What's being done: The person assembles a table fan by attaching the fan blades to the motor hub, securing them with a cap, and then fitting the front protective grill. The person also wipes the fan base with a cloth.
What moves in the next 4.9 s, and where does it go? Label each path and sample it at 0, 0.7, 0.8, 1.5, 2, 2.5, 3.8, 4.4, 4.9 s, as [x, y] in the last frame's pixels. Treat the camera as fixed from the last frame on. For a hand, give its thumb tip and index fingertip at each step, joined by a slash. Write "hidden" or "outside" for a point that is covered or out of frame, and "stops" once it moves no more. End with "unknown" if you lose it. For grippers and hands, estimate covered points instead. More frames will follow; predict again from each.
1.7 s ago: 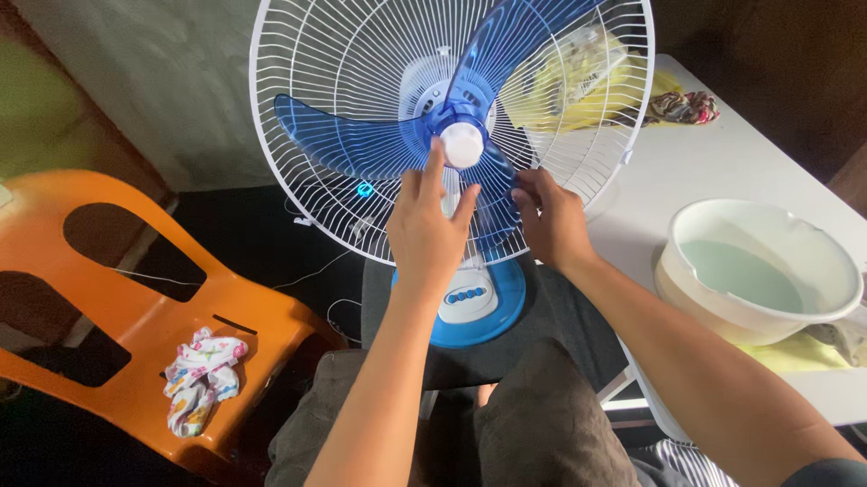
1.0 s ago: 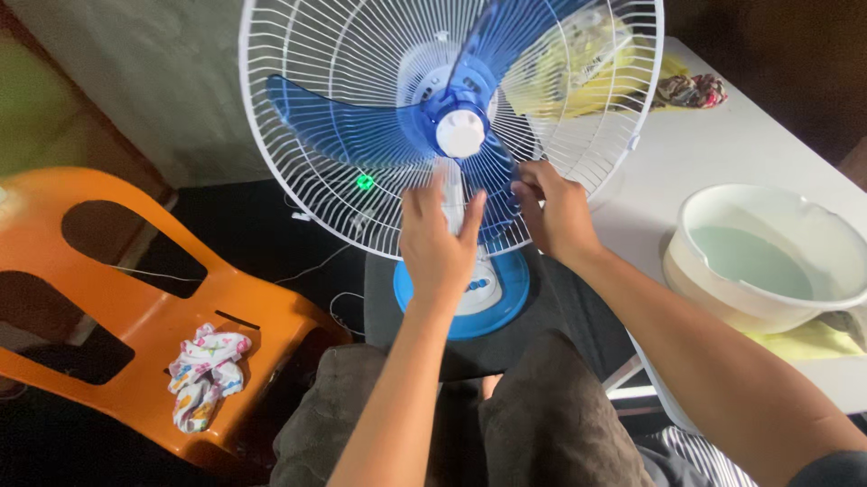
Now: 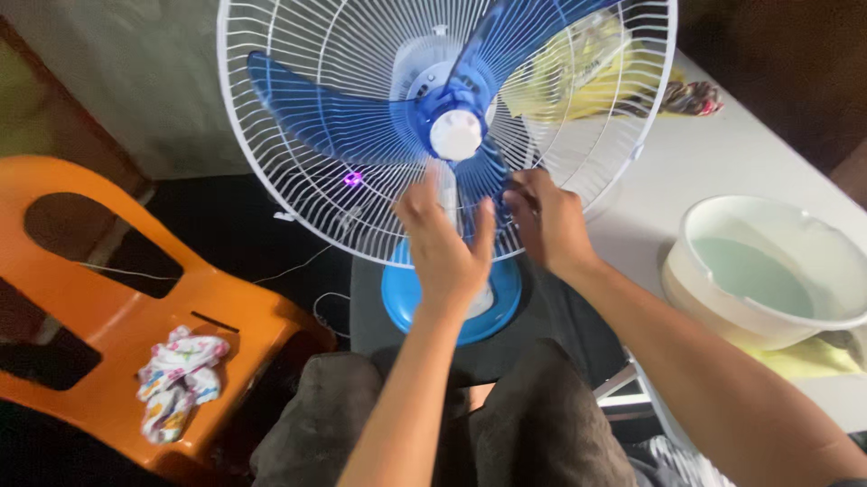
left hand: [498, 203]/[444, 158] [479, 159]/[433, 116] [485, 173]/[446, 132] [490, 140]/[440, 137] [479, 151]/[440, 134] [453, 166]/[469, 121] [469, 176]/[455, 126] [466, 173]/[455, 126] [475, 136]/[426, 158]
right hand: [512, 194]/[518, 176] [507, 197]/[512, 178] [508, 198]/[513, 182] [507, 199]/[516, 181] [502, 205]/[510, 187] [503, 208]/[504, 189] [499, 163]/[508, 154] [488, 172]/[498, 165] [487, 172]/[499, 168]

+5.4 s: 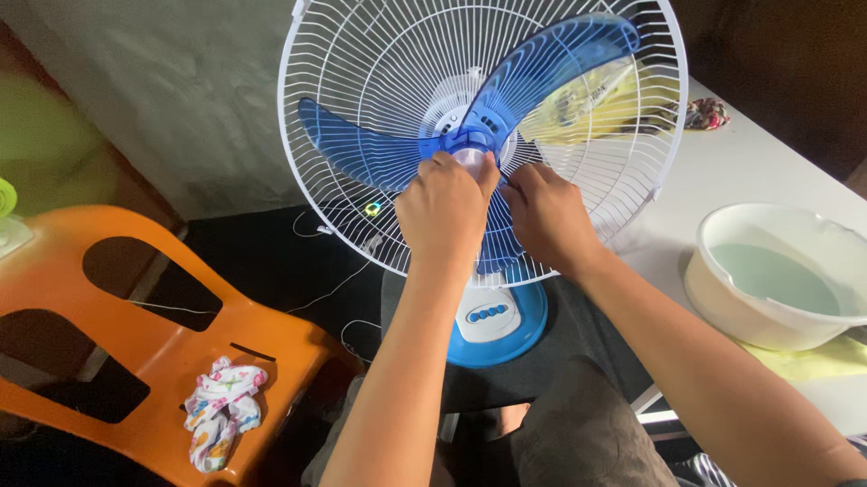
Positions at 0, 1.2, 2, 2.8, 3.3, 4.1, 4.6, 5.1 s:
white round blade cap: [470, 164] [468, 170] [467, 171] [474, 170] [466, 168] [493, 169] [476, 168] [476, 168]
blue three-blade fan propeller: [470, 149] [469, 152] [467, 152] [472, 148] [468, 148] [484, 157] stops
left hand: [491, 154]/[443, 177] [450, 153]/[473, 202] [484, 153]/[449, 192] [499, 175]/[453, 179] [497, 167]/[452, 188] [501, 184]/[456, 156] [504, 193]/[467, 211] [501, 190]/[473, 200]
right hand: [504, 192]/[512, 188] [504, 190]/[510, 187] [503, 196]/[511, 191] [509, 126]/[497, 129] [507, 127]/[498, 129] [549, 165]/[538, 150] [536, 184]/[506, 136] [531, 176]/[502, 130]

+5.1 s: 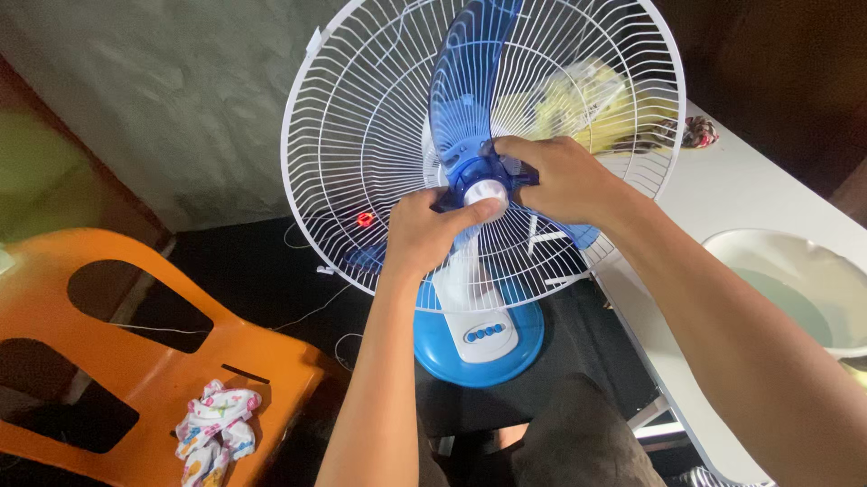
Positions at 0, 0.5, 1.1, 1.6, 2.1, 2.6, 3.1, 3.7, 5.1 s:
blue three-blade fan propeller: [478, 180] [476, 182] [485, 218] stops
white front fan grill: hidden hidden hidden outside outside outside outside hidden [519, 322]
left hand: [495, 211]/[466, 218] [497, 206]/[447, 204] [288, 286]/[282, 266] outside outside outside outside outside [255, 152]/[287, 158]
right hand: [525, 194]/[495, 147] [537, 194]/[513, 157] [383, 274]/[377, 262] outside outside outside outside [242, 393]/[257, 360] [718, 124]/[738, 96]

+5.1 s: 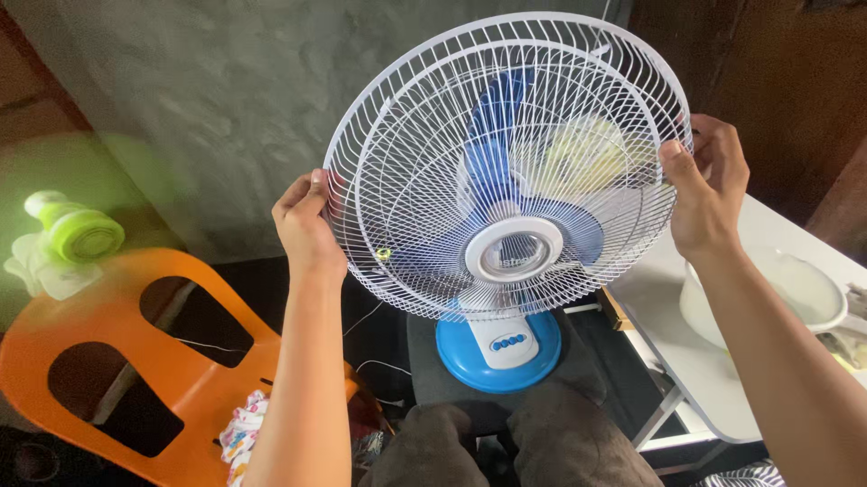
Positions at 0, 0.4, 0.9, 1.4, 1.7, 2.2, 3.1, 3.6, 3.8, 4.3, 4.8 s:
white front fan grill: [513, 249] [507, 247] [503, 253] [503, 254] [509, 246] [509, 240] [516, 239] [524, 235] [521, 234] [517, 236] [513, 233]
left hand: [316, 171]/[339, 176] [322, 175]/[343, 185] [323, 181]/[343, 188] [327, 181]/[349, 189] [338, 178]/[347, 186] [338, 172]/[348, 174] [340, 171]/[344, 166] [336, 174]/[343, 170] [336, 178]/[344, 171] stops
right hand: [666, 147]/[683, 126] [659, 151]/[674, 132] [657, 161]/[673, 141] [655, 164]/[673, 144] [653, 158]/[670, 142] [645, 153]/[674, 131] [637, 152]/[652, 127] [590, 76]/[598, 41] [589, 69]/[593, 48] [607, 68]/[600, 54] [599, 52]/[599, 60]

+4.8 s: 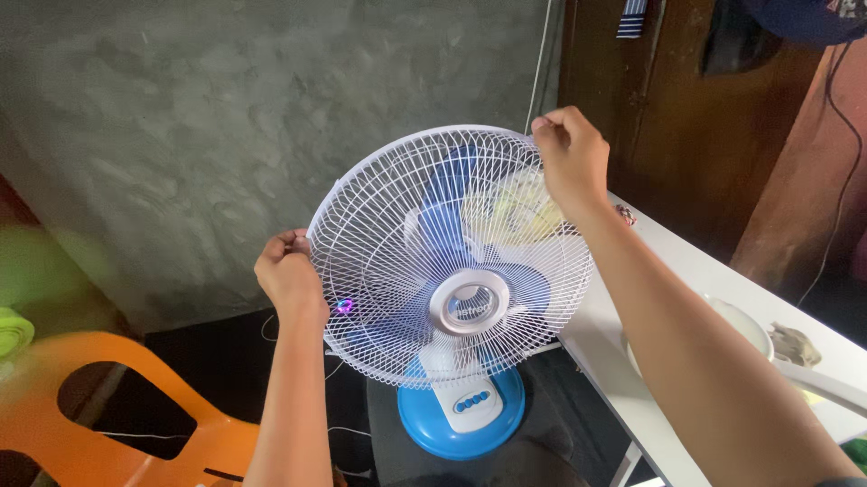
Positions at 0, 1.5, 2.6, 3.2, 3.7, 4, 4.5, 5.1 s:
left hand: [299, 245]/[310, 233] [325, 184]/[332, 184] [337, 181]/[340, 168] [346, 171]/[335, 186] [345, 170]/[333, 187] [350, 166]/[334, 183] [335, 176]/[316, 182] [328, 194]/[334, 178]
right hand: [538, 128]/[539, 134] [543, 113]/[546, 150] [543, 121]/[539, 155] [542, 128]/[529, 158] [538, 133]/[532, 132] [539, 132]/[526, 141] [547, 126]/[534, 134] [551, 128]/[536, 137]

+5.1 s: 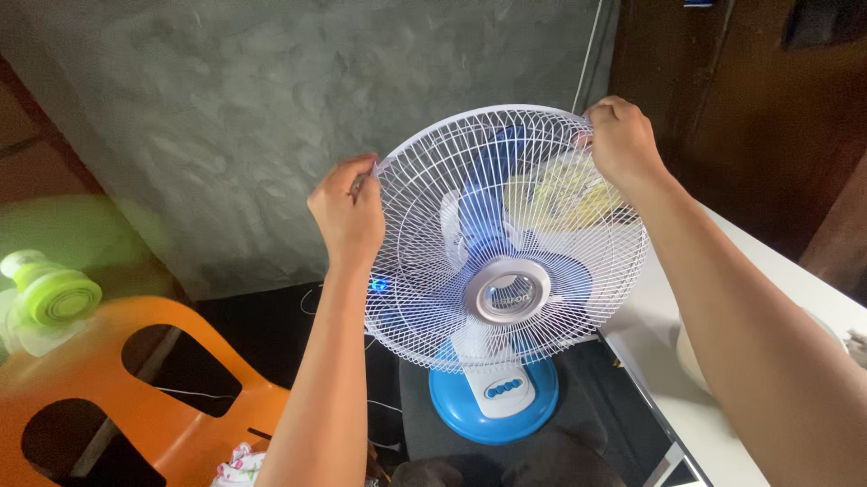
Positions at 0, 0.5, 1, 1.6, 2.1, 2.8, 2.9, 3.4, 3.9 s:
white front fan grill: [509, 291] [512, 288] [507, 294] [517, 270] stops
left hand: [369, 175]/[375, 158] [368, 174]/[372, 162] [334, 273]/[329, 264] [368, 326]/[370, 314] [378, 332]/[370, 320] [372, 330]/[367, 316] [370, 329]/[367, 315] [366, 323]/[378, 314] [370, 316]/[375, 314]
right hand: [602, 110]/[585, 120] [607, 107]/[588, 125] [592, 109]/[597, 111] [335, 276]/[321, 262] [344, 265]/[346, 256] [333, 261]/[336, 255] [334, 261]/[336, 255] [327, 272]/[334, 261] [328, 264]/[343, 253]

